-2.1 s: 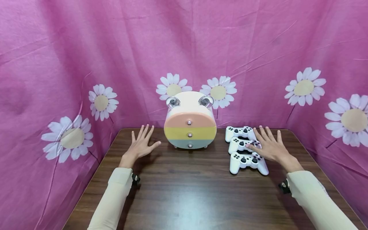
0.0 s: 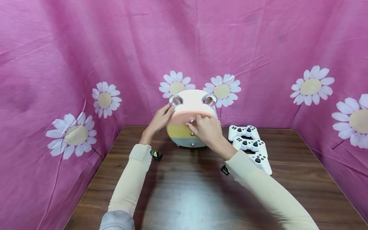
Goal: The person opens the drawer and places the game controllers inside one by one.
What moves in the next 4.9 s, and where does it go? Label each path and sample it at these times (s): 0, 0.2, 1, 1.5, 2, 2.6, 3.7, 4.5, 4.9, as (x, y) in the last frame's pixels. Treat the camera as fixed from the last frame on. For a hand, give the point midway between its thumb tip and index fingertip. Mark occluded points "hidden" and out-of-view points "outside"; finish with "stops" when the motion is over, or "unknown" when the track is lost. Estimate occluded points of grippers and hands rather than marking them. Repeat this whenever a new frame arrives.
peach drawer with silver knob: (191, 118) (191, 118) (192, 119) (192, 121) (193, 124) (193, 130) (192, 140) (192, 143) (193, 143)
right hand: (197, 125) (196, 124) (197, 123) (198, 126) (198, 130) (198, 136) (197, 147) (198, 150) (204, 151)

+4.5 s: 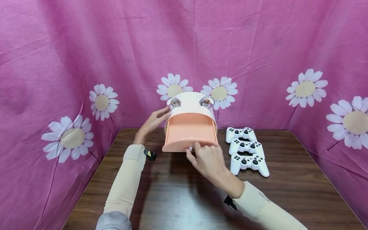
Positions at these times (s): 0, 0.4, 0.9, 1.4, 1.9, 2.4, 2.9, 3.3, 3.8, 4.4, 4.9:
white game controller: (250, 162) (250, 162) (250, 162) (250, 162) (250, 162) (250, 162) (249, 163) (249, 163) (250, 163) (251, 157) (250, 148)
right hand: (196, 152) (202, 153) (233, 140) (251, 137) (252, 154) (251, 162) (250, 165) (250, 165) (251, 166) (257, 161) (257, 153)

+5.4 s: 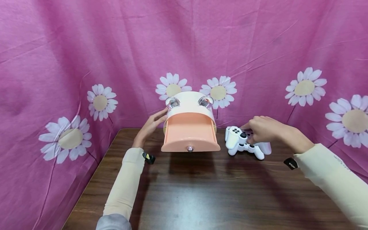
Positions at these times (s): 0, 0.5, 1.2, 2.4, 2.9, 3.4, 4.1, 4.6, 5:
white game controller: (249, 137) (246, 126) (233, 117) (201, 117) (191, 125) stops
right hand: (253, 141) (250, 132) (239, 121) (206, 118) (194, 126) stops

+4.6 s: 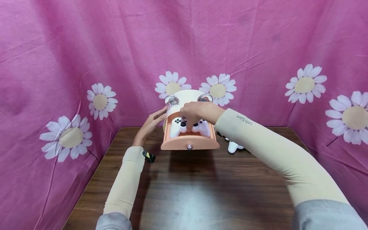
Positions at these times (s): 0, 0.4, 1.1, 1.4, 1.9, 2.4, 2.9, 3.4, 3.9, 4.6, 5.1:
peach drawer with silver knob: (190, 143) (190, 143) (190, 143) (190, 143) (190, 143) (190, 143) (190, 143) (190, 143) (189, 143) (189, 141) (188, 135)
right hand: (191, 127) (192, 126) (192, 116) (193, 121) (198, 134) (198, 144) (196, 152) (195, 154) (194, 152) (194, 148) (194, 143)

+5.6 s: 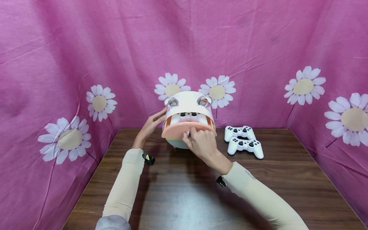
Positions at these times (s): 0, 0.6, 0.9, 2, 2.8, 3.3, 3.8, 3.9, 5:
peach drawer with silver knob: (188, 130) (188, 123) (188, 121) stops
right hand: (194, 137) (193, 129) (192, 127) (193, 128) (193, 139) (193, 138) (194, 139) (194, 139) (194, 147)

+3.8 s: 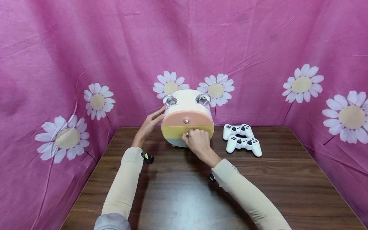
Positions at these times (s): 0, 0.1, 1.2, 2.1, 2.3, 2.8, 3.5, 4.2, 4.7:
yellow drawer with silver knob: (187, 132) (187, 133) (187, 139) (188, 148) (188, 149) (187, 155) (187, 159) stops
right hand: (192, 137) (193, 137) (193, 145) (193, 154) (193, 156) (192, 161) (193, 167) stops

